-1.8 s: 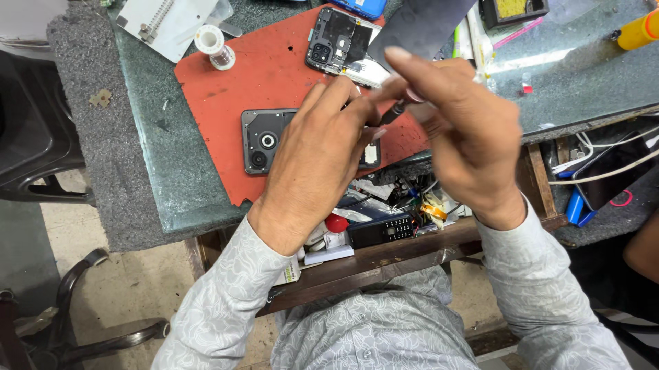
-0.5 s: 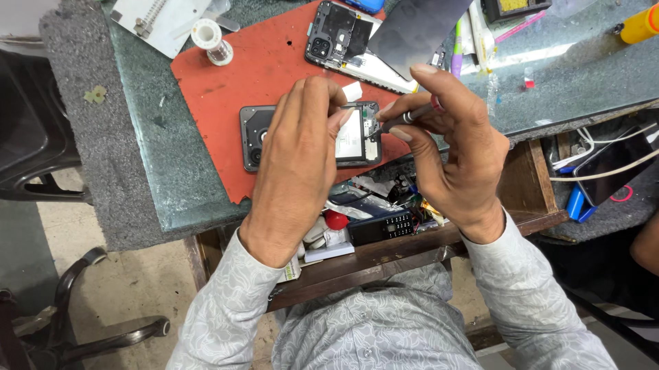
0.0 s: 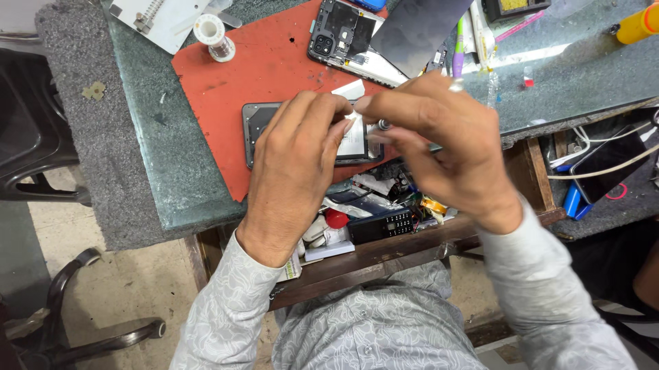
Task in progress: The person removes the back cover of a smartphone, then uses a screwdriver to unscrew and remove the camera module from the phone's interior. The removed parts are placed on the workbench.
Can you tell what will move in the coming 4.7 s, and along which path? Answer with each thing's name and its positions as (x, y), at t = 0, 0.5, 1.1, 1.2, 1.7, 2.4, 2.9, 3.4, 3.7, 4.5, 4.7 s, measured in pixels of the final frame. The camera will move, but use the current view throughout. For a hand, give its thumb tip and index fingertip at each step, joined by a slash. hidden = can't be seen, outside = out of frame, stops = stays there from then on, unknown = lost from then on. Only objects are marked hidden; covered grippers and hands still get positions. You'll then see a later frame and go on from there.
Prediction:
gray precision screwdriver with red cap: (384, 123) (390, 110) (396, 117) (391, 120) (434, 108) (463, 92) (469, 85) (463, 97) (422, 93) (395, 94) (388, 94)
left hand: (345, 124)/(340, 109) (356, 143)/(359, 124) (362, 143)/(373, 121) (363, 146)/(372, 123) (365, 130)/(368, 117) unknown
right hand: (375, 128)/(370, 100) (391, 122)/(384, 85) (397, 125)/(387, 89) (392, 129)/(386, 87) (424, 108)/(452, 52) (457, 91)/(519, 46) (458, 89)/(526, 37) (451, 103)/(524, 42) (415, 94)/(455, 37) (373, 104)/(388, 60) (379, 119)/(379, 82)

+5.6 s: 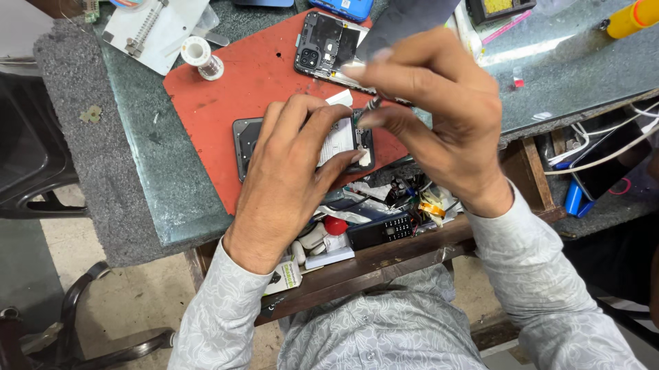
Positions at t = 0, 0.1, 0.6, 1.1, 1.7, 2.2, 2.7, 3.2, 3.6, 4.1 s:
gray precision screwdriver with red cap: (373, 105) (371, 109) (375, 108) (420, 107) (408, 147) (387, 160) (388, 154) (393, 168) (405, 156) (440, 149)
left hand: (358, 158)/(348, 107) (359, 158)/(347, 108) (360, 151)/(354, 107) (364, 132)/(355, 121) (354, 118)/(344, 110) (343, 119)/(333, 107) (355, 163)/(354, 146) (368, 174)/(372, 154) (370, 177)/(374, 155) (357, 168)/(365, 154)
right hand: (368, 110)/(362, 68) (375, 109)/(359, 66) (380, 112)/(373, 63) (411, 105)/(443, 49) (397, 147)/(416, 101) (396, 163)/(384, 138) (402, 160)/(392, 129) (398, 155)/(381, 139) (414, 152)/(415, 115) (442, 143)/(488, 100)

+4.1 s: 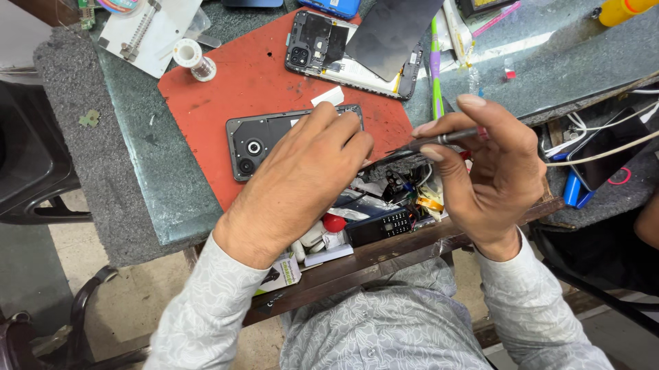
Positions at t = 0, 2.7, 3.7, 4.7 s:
gray precision screwdriver with red cap: (427, 145) (452, 137) (367, 168) (363, 159)
left hand: (348, 167)/(355, 152) (303, 54)/(302, 31) (327, 170)/(329, 149) (347, 187)/(340, 154)
right hand: (430, 139)/(472, 95) (458, 133)/(518, 89) (354, 167)/(353, 140) (377, 162)/(355, 133)

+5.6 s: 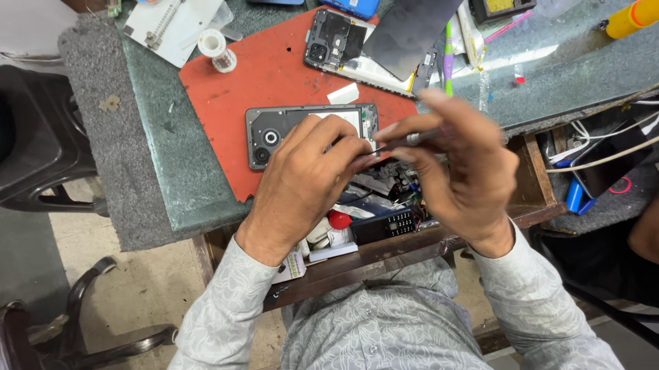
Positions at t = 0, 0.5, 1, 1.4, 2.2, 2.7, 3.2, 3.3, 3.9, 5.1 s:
gray precision screwdriver with red cap: (410, 140) (467, 100) (460, 106) (428, 114) (418, 122) (421, 106) (347, 93) (316, 90) (271, 94) (252, 109)
right hand: (412, 142)/(443, 97) (448, 101)/(513, 72) (446, 105)/(506, 67) (412, 119)/(460, 72) (408, 121)/(446, 77) (409, 107)/(447, 80) (347, 95)/(353, 52) (316, 94)/(318, 54) (268, 106)/(251, 70) (253, 104)/(211, 70)

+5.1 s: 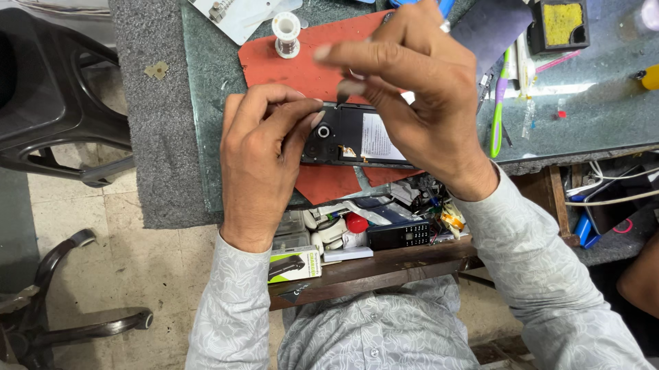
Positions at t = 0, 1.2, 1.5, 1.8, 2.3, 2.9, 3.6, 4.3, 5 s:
gray precision screwdriver with red cap: (348, 86) (371, 70) (362, 101) (357, 112) (340, 114) (346, 110) (397, 69) (399, 59) (323, 97)
left hand: (316, 116)/(315, 103) (311, 90)/(306, 84) (297, 77)/(291, 89) (297, 77)/(290, 82) (317, 93)/(314, 94) (318, 90)/(315, 93) (331, 104)/(324, 98) (311, 87)/(305, 97) (297, 76)/(297, 76)
right hand: (344, 82)/(327, 39) (363, 85)/(387, 19) (355, 118)/(355, 55) (345, 125)/(347, 73) (347, 129)/(329, 90) (361, 113)/(333, 81) (380, 78)/(420, 16) (382, 64)/(432, 13) (313, 114)/(306, 63)

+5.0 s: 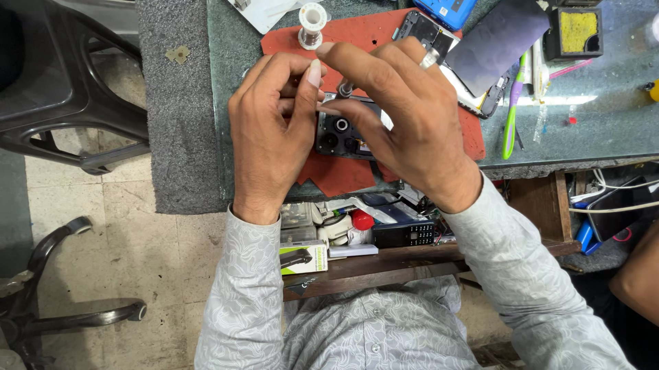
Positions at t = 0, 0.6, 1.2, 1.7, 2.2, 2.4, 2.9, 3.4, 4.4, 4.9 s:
gray precision screwdriver with red cap: (346, 88) (352, 84) (356, 87) (365, 68) (374, 46) (385, 42) (361, 63) (342, 64) (347, 62) (352, 61)
left hand: (320, 68)/(318, 69) (324, 78)/(323, 68) (319, 74)/(320, 66) (327, 80)/(325, 74) (333, 87)/(327, 80) (326, 82)/(324, 76) (317, 74)/(316, 72) (317, 76)/(317, 72) (320, 76)/(317, 76) (324, 77)/(324, 73)
right hand: (333, 106)/(335, 53) (350, 89)/(334, 51) (335, 99)/(329, 57) (355, 87)/(378, 14) (354, 60)/outside (366, 56)/outside (351, 81)/(367, 16) (338, 86)/(329, 33) (341, 69)/(326, 24) (341, 69)/(333, 27)

